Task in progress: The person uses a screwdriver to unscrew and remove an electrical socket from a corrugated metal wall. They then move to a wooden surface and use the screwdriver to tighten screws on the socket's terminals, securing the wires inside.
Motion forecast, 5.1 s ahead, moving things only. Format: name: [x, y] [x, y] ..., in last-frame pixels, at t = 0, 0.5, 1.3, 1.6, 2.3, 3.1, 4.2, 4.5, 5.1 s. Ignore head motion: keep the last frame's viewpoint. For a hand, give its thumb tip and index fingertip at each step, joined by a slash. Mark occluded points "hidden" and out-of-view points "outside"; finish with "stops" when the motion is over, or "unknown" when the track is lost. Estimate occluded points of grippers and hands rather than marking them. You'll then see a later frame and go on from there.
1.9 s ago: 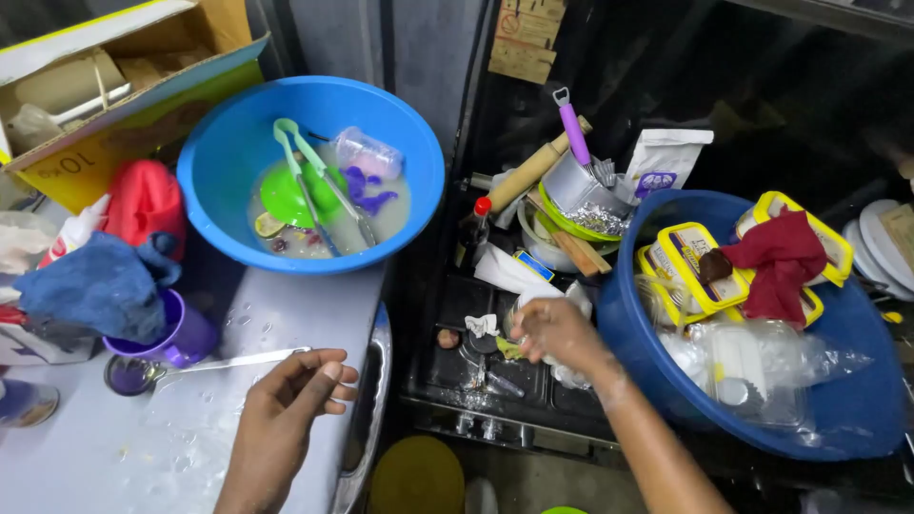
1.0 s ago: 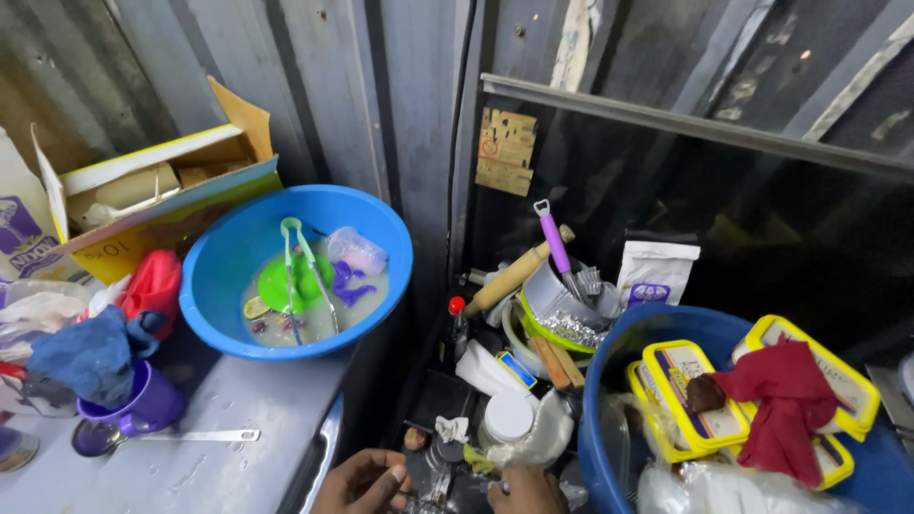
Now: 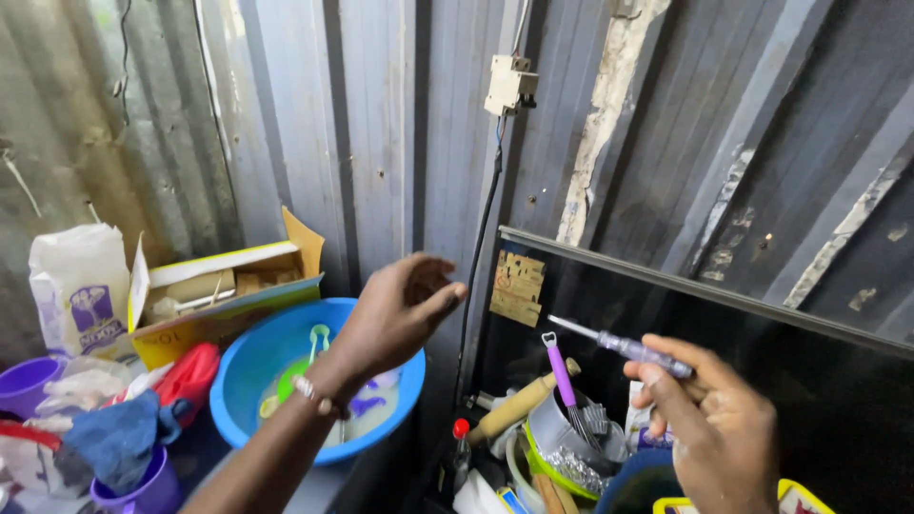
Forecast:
clear purple-handled tester screwdriver: [623, 346] [658, 285] [617, 126] [573, 72] [546, 119] [545, 116] [541, 112] [535, 113] [531, 114]
left hand: [465, 288]/[458, 273] [463, 193]/[450, 187] [497, 103]/[467, 87] [508, 98]/[489, 75] [507, 94]/[499, 101] [511, 109]/[500, 104] [511, 106]/[494, 106] [511, 103]/[495, 102] [509, 100]/[505, 98]
right hand: [651, 367]/[646, 340] [689, 294]/[675, 279] [644, 139]/[649, 123] [605, 77]/[605, 69] [571, 126]/[573, 124] [567, 116]/[559, 138] [550, 119]/[562, 121] [549, 128]/[555, 119] [546, 119]/[545, 137]

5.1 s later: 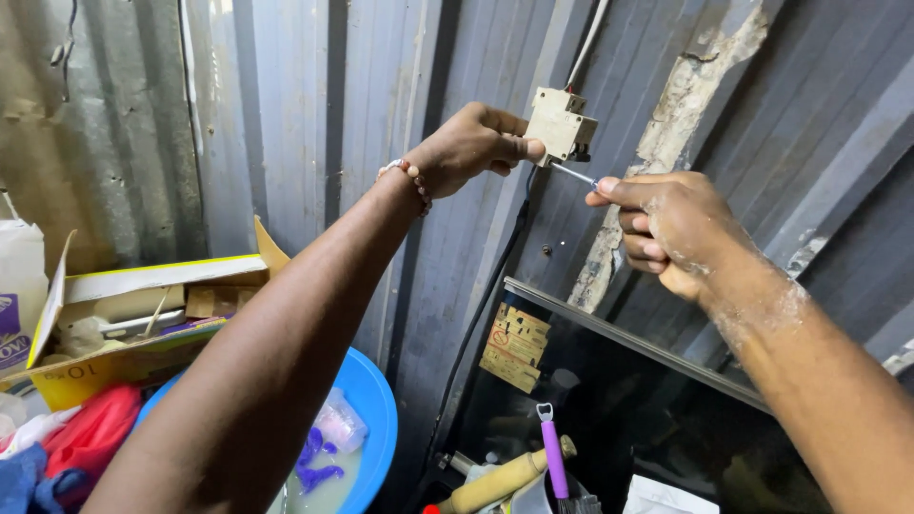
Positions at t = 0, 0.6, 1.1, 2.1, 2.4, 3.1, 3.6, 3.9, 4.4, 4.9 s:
clear purple-handled tester screwdriver: [591, 181] [589, 181] [598, 180] [589, 180] [594, 183] [618, 184] [608, 183] [587, 174] [599, 170] [606, 172]
left hand: [553, 150]/[543, 143] [549, 151]/[547, 146] [546, 153]/[540, 165] [538, 149]/[529, 166] [539, 149]/[525, 168] [534, 144]/[539, 155] stops
right hand: [601, 183]/[593, 203] [600, 180]/[594, 204] [632, 185]/[614, 183] [608, 173]/[610, 193] [584, 188]/[586, 173] [613, 185]/[632, 177] [602, 185]/[618, 193] [593, 189]/[593, 185] [596, 171]/[624, 183] [617, 144]/[644, 197]

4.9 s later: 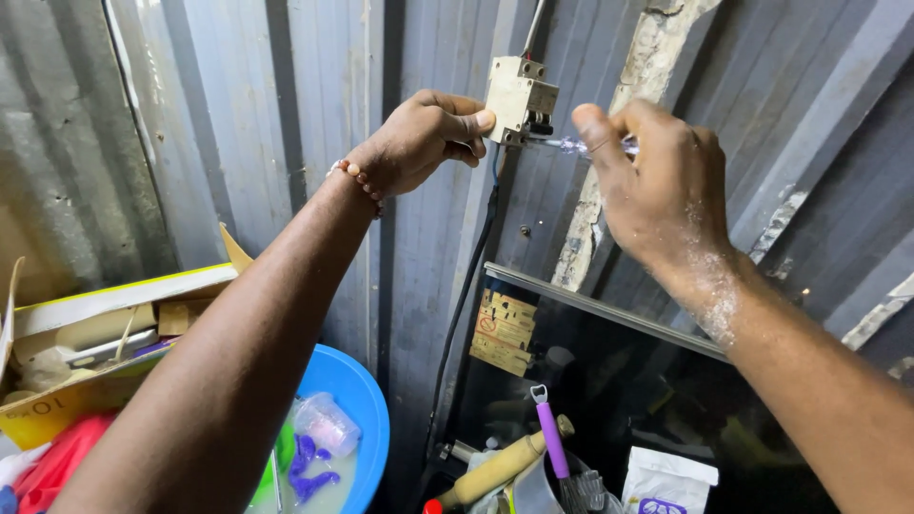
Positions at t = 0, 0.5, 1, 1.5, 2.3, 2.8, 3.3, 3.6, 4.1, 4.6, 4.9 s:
clear purple-handled tester screwdriver: [574, 146] [585, 139] [595, 138] [617, 152] [600, 87] [588, 83] [588, 82] [592, 73] [604, 73] [605, 62] [607, 69]
cream circuit breaker (electrical socket): [520, 100] [526, 102] [529, 101] stops
left hand: [494, 121]/[501, 138] [501, 121]/[504, 138] [502, 121]/[512, 137] [536, 123]/[538, 132] [543, 118]/[536, 130] [545, 115]/[541, 126] [549, 114]/[543, 129] [551, 110]/[544, 130] [547, 113]/[534, 131] [551, 115]/[545, 127] [549, 117]/[543, 133]
right hand: [583, 114]/[617, 168] [582, 147]/[582, 137] [606, 132]/[603, 133] [623, 152]/[619, 144] [604, 89]/[615, 69] [593, 93]/[600, 60] [598, 64]/[625, 105] [598, 57]/[627, 92] [576, 65]/[621, 23] [601, 73]/[628, 47] [603, 74]/[634, 70]

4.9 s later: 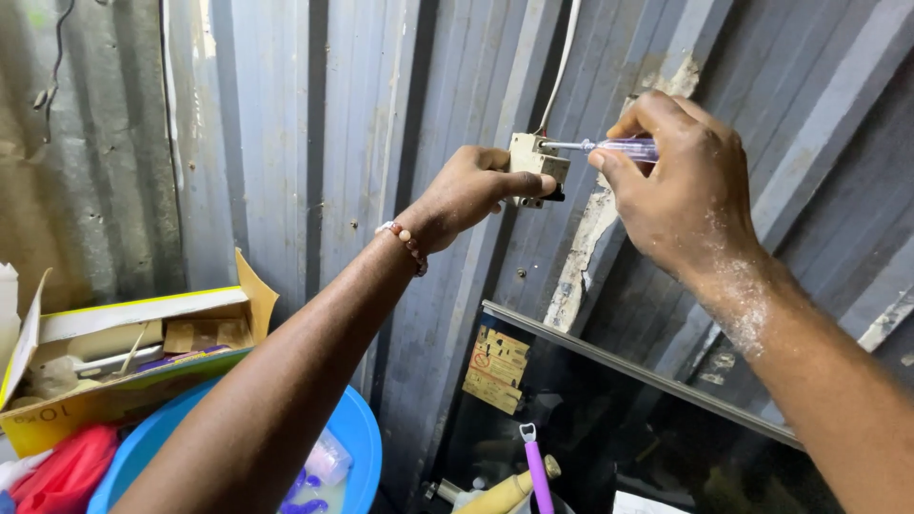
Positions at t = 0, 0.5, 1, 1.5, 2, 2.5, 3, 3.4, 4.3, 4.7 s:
clear purple-handled tester screwdriver: [600, 147] [597, 148] [612, 156] [594, 160] [597, 155] [607, 159] [615, 167] [644, 217] outside outside
cream circuit breaker (electrical socket): [538, 170] [538, 170] [537, 170] [535, 169] [533, 171] [540, 171] [545, 181] [520, 237] [646, 503] outside
left hand: [551, 181]/[545, 192] [554, 185]/[545, 193] [554, 186]/[548, 188] [550, 184]/[547, 187] [548, 184]/[545, 192] [554, 187]/[548, 191] [561, 200]/[553, 199] [537, 256]/[522, 258] outside outside
right hand: [596, 151]/[621, 150] [594, 153]/[609, 142] [614, 158]/[622, 147] [599, 154]/[630, 172] [610, 157]/[621, 159] [600, 176]/[616, 114] [618, 174]/[610, 155] [650, 228]/[645, 201] unknown

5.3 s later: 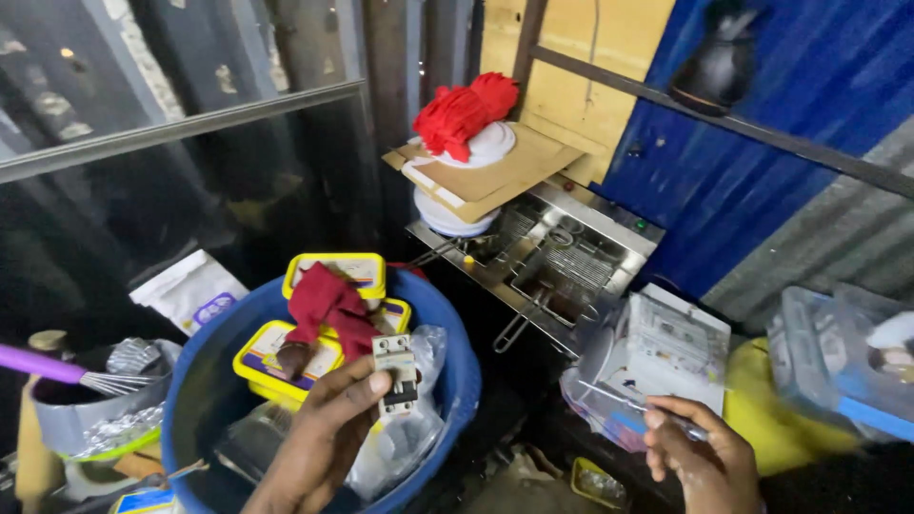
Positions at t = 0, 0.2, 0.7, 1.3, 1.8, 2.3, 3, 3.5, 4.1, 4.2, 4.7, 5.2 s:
clear purple-handled tester screwdriver: [656, 413] [702, 434] [732, 436] [710, 370] [699, 343] [689, 256] [667, 184] [655, 157] [661, 148] [659, 145] [654, 134] [643, 144]
cream circuit breaker (electrical socket): [396, 374] [475, 370] [517, 350] [551, 304] [592, 228] [617, 177] [603, 165] [608, 155] [616, 153] [616, 151] [611, 146] [608, 143]
left hand: [390, 373]/[405, 356] [469, 371]/[487, 359] [517, 361]/[526, 347] [556, 331]/[558, 287] [595, 235]/[601, 227] [621, 197]/[621, 168] [616, 178]/[601, 156] [625, 161]/[608, 153] [634, 161]/[618, 154] [633, 158]/[619, 154] [627, 155]/[612, 151] [626, 149]/[603, 147]
right hand: [650, 410]/[645, 399] [737, 450]/[730, 444] [757, 447]/[754, 437] [720, 376]/[714, 368] [717, 344]/[712, 344] [703, 256]/[696, 255] [668, 184]/[663, 181] [659, 159]/[655, 152] [667, 151]/[660, 145] [665, 149]/[659, 142] [661, 139]/[657, 132] [655, 144]/[652, 146]

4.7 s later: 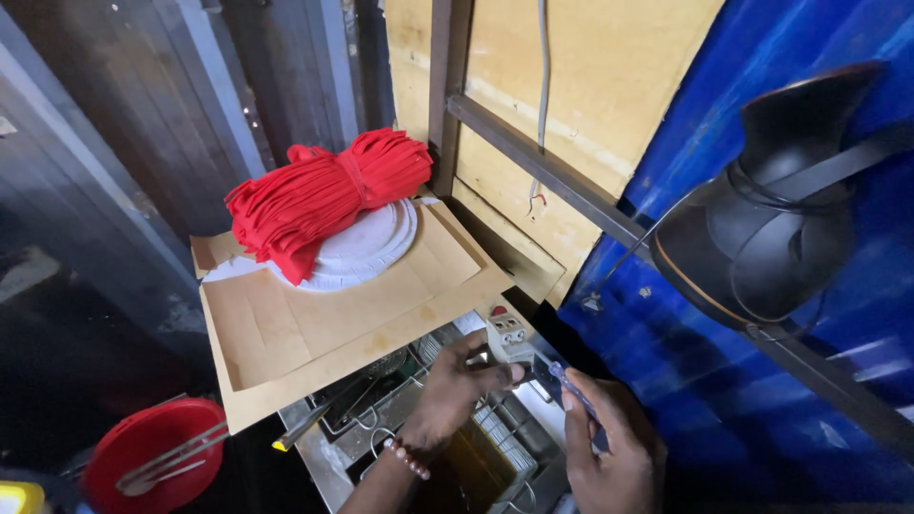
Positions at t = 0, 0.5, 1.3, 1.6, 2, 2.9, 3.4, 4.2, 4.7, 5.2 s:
clear purple-handled tester screwdriver: [563, 378] [564, 359] [598, 351] [604, 351] [605, 360] [587, 364] [586, 368] [561, 304] [564, 294] [556, 297]
cream circuit breaker (electrical socket): [510, 341] [516, 327] [536, 324] [539, 323] [537, 323] [537, 318] [537, 317] [522, 269] [530, 294] [529, 293]
left hand: [522, 376]/[517, 343] [528, 360]/[515, 322] [552, 355]/[517, 314] [556, 356]/[519, 310] [553, 358]/[522, 299] [555, 350]/[524, 298] [552, 350]/[536, 302] [534, 289]/[515, 263] [499, 209]/[500, 216] [530, 185]/[530, 192]
right hand: [571, 394]/[570, 374] [578, 374]/[582, 365] [607, 360]/[603, 349] [602, 361]/[618, 338] [604, 371]/[606, 359] [589, 369]/[585, 360] [578, 379]/[597, 361] [527, 319]/[548, 298] [528, 302]/[545, 294] [523, 305]/[542, 304]

